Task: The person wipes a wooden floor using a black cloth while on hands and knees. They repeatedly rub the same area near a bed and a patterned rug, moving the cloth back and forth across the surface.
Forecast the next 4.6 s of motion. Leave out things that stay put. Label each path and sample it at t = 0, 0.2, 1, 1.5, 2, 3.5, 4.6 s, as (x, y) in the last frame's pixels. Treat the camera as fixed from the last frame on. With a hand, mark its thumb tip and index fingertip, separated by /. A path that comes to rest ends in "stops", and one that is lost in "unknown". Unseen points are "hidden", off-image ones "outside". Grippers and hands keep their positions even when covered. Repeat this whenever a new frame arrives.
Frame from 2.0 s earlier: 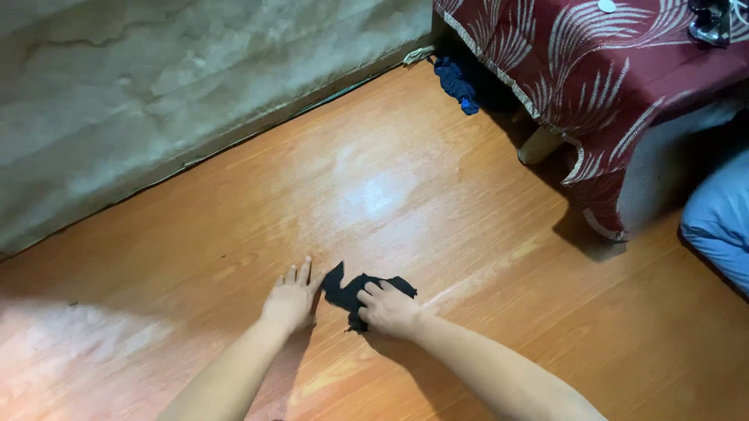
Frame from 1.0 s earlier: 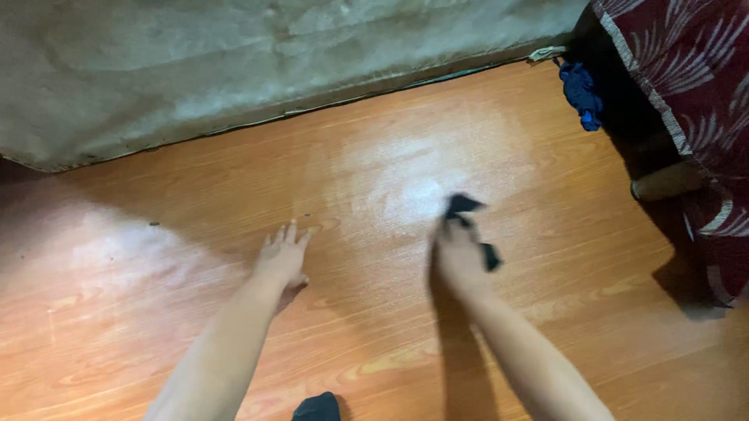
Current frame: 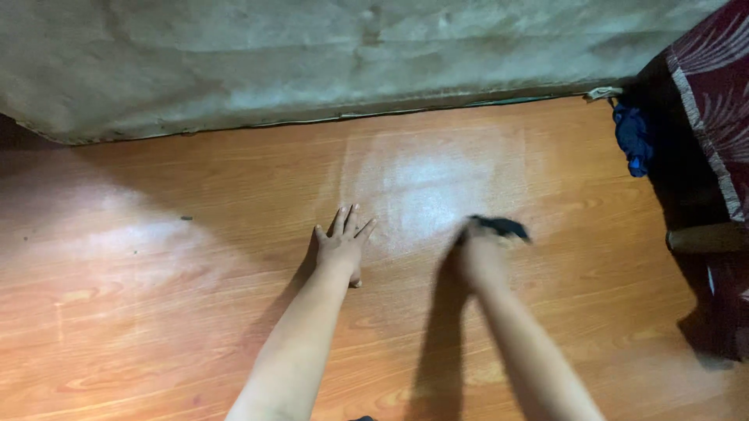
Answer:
black cloth: (491, 226) (381, 241) (558, 320) (520, 227) (479, 228) (560, 249) (592, 222)
left hand: (357, 287)/(373, 223) (357, 264)/(376, 222) (376, 269)/(375, 208) (382, 275)/(382, 210) (384, 277)/(385, 212) (382, 299)/(370, 224) (381, 305)/(371, 223)
right hand: (470, 258)/(473, 237) (379, 283)/(373, 256) (526, 337)/(563, 327) (468, 247)/(491, 230) (479, 262)/(474, 245) (532, 256)/(563, 247) (559, 241)/(590, 228)

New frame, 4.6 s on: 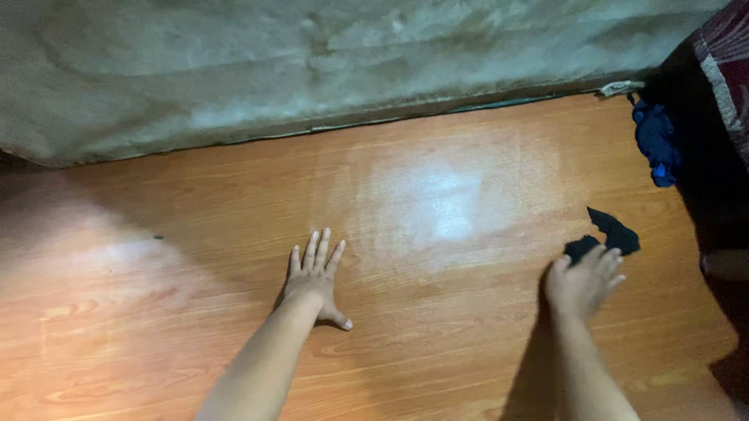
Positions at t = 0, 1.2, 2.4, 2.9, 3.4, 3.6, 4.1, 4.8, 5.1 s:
black cloth: (603, 240) (647, 278) (477, 158) (470, 135) (473, 132) (475, 132) (477, 124) (594, 319) (638, 356)
left hand: (346, 333)/(341, 242) (346, 331)/(341, 241) (356, 225)/(353, 174) (365, 245)/(356, 162) (367, 232)/(354, 175) (369, 226)/(356, 169) (370, 231)/(356, 168) (389, 302)/(368, 222) (389, 314)/(373, 232)
right hand: (563, 260)/(602, 246) (598, 293)/(618, 270) (421, 177)/(448, 154) (419, 160)/(439, 134) (423, 152)/(443, 128) (425, 152)/(446, 126) (436, 144)/(460, 121) (556, 333)/(576, 313) (587, 345)/(621, 344)

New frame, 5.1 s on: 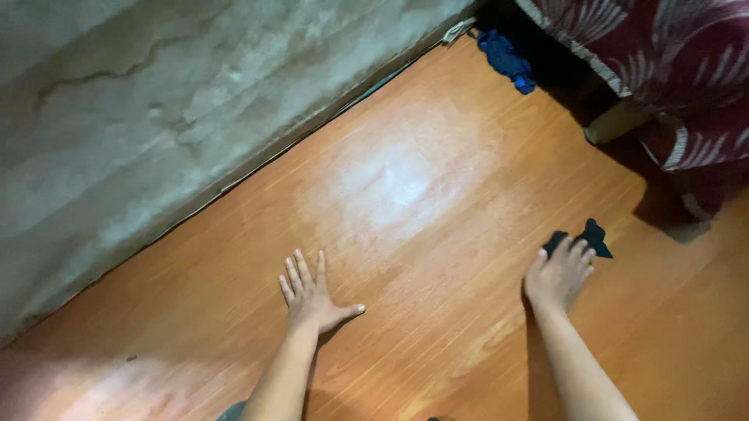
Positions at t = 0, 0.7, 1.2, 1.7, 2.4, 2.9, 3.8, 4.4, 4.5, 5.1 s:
black cloth: (579, 240) (387, 237) (449, 197) (462, 200) (346, 277) (562, 207) (576, 207) (349, 274) (398, 248) (449, 235)
left hand: (366, 315)/(319, 253) (358, 328)/(315, 255) (359, 325)/(316, 253) (360, 326)/(317, 253) (355, 323)/(318, 253) (361, 326)/(318, 253) stops
right hand: (539, 252)/(564, 237) (402, 268)/(390, 258) (427, 223)/(420, 228) (468, 234)/(460, 226) (364, 316)/(345, 299) (527, 227)/(544, 207) (540, 226)/(557, 204) (375, 310)/(357, 294) (413, 272)/(399, 262) (441, 279)/(434, 272)

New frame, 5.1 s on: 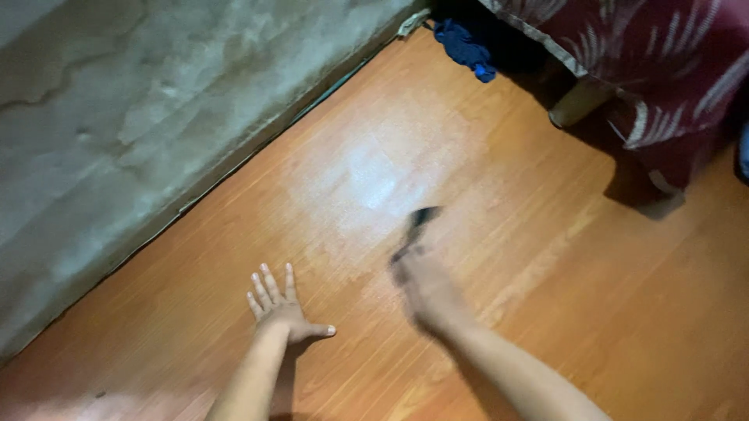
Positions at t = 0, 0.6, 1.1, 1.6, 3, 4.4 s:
black cloth: (414, 233) (607, 240) (421, 254) (545, 242) (636, 360) (454, 268)
left hand: (336, 335)/(284, 264) (333, 335)/(282, 265) (337, 333)/(284, 263) (336, 333)/(284, 264) (464, 344)/(456, 299) (423, 337)/(433, 301)
right hand: (409, 279)/(402, 272) (578, 269)/(592, 252) (423, 300)/(411, 281) (535, 274)/(539, 252) (595, 365)/(606, 351) (445, 327)/(440, 293)

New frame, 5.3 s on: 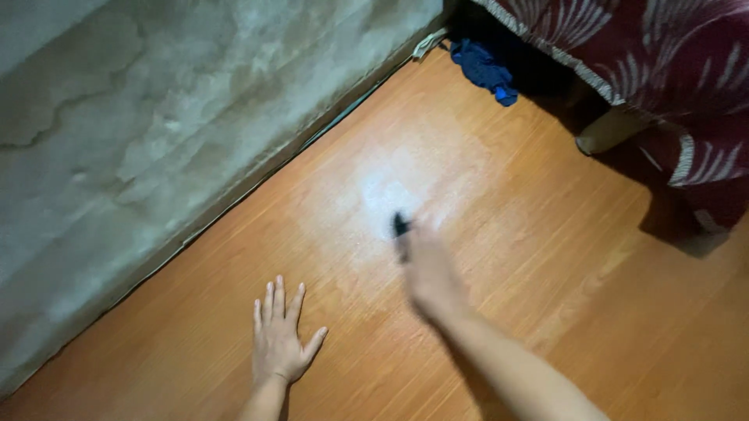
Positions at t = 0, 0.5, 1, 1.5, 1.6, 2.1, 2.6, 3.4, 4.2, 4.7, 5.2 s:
black cloth: (401, 232) (423, 253) (515, 224) (378, 278) (428, 242) (463, 214) (406, 265) (352, 300) (371, 225) (339, 257) (390, 159)
left hand: (325, 329)/(301, 286) (325, 328)/(302, 285) (324, 328)/(301, 286) (324, 329)/(301, 286) (325, 328)/(302, 285) (327, 326)/(304, 284) (328, 329)/(305, 286) (326, 327)/(304, 284) (330, 326)/(301, 282) (277, 330)/(236, 295) (258, 328)/(211, 297)
right hand: (414, 260)/(406, 245) (444, 273)/(434, 256) (482, 252)/(500, 223) (390, 299)/(387, 299) (441, 267)/(432, 248) (446, 245)/(460, 219) (438, 282)/(419, 257) (368, 357)/(353, 325) (372, 272)/(360, 246) (356, 293)/(343, 259) (382, 192)/(394, 162)

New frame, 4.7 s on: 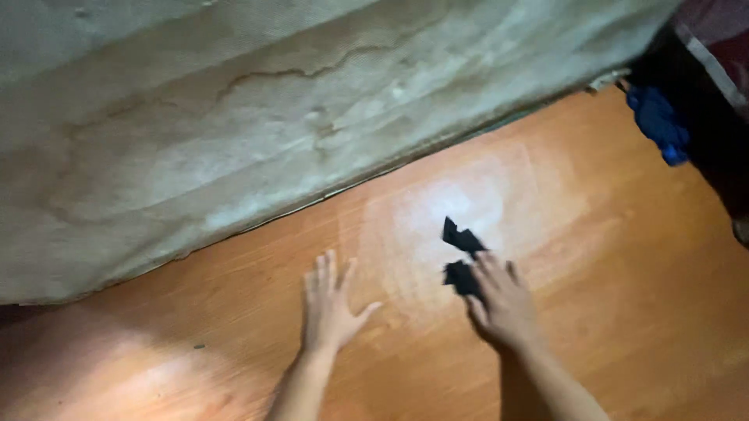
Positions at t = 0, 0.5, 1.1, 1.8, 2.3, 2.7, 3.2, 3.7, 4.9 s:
black cloth: (465, 254) (537, 175) (393, 215) (365, 231) (479, 164) (384, 210) (481, 186) (456, 219) (419, 211)
left hand: (381, 300)/(355, 256) (365, 293)/(334, 251) stops
right hand: (471, 293)/(471, 257) (517, 204)/(539, 180) (410, 238)/(397, 223) (382, 275)/(362, 246) (481, 204)/(481, 172) (396, 252)/(378, 218) (493, 226)/(486, 191) (447, 266)/(438, 241) (411, 252)/(404, 228)

